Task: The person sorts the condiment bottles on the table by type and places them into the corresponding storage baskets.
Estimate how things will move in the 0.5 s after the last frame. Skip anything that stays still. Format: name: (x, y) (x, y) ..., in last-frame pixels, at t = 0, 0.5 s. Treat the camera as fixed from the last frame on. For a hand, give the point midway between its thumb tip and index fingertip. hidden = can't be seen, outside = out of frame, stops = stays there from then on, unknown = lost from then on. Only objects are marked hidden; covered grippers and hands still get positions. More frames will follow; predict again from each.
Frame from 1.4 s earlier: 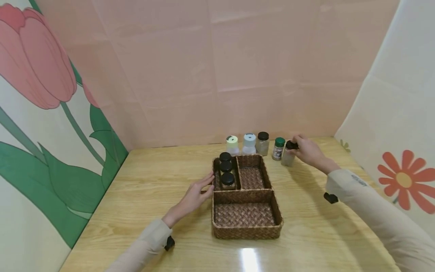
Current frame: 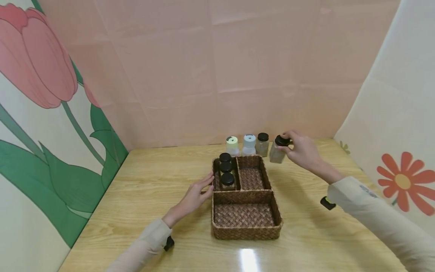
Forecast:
black-lidded glass spice jar: (279, 150) (266, 149)
right hand: (291, 141) (278, 141)

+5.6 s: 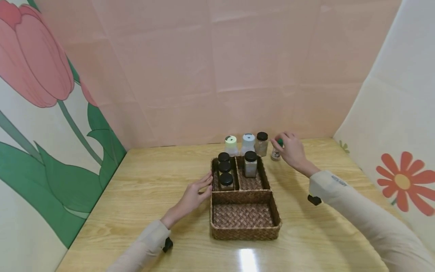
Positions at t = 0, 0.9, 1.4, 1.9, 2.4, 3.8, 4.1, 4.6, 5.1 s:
green-capped spice bottle: (276, 151) (277, 149) (277, 149) (278, 151) (276, 149) (274, 148) (271, 150) (268, 152) (262, 157)
right hand: (284, 142) (287, 141) (288, 142) (287, 143) (285, 142) (285, 139) (281, 141) (279, 144) (272, 148)

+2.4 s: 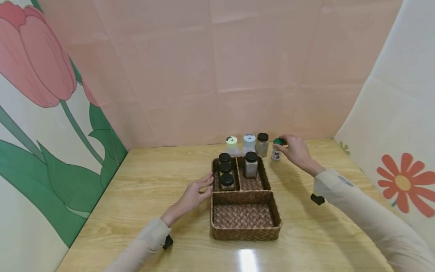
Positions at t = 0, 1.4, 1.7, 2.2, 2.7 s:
green-capped spice bottle: (277, 150) (275, 149) (271, 151) (269, 153) (262, 158)
right hand: (286, 142) (285, 140) (282, 142) (279, 145) (273, 149)

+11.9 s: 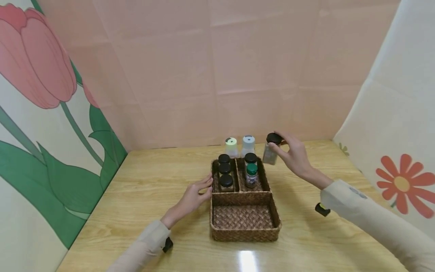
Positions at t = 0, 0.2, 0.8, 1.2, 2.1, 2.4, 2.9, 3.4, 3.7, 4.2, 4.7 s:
black-lidded glass spice jar: (271, 149) (270, 151) (265, 160) (262, 166) (255, 179) (254, 181) stops
right hand: (283, 138) (282, 140) (276, 150) (272, 157) (265, 173) (263, 178) (262, 180) (262, 180) (263, 181) (262, 179) (263, 174)

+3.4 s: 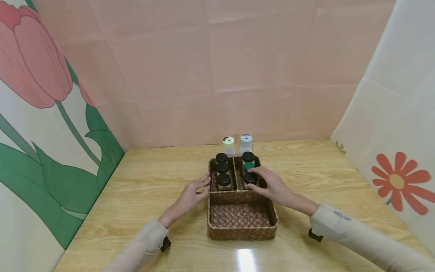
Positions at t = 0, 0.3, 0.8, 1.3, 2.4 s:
right hand: (260, 179) (260, 179) (260, 178) (261, 173) (263, 152)

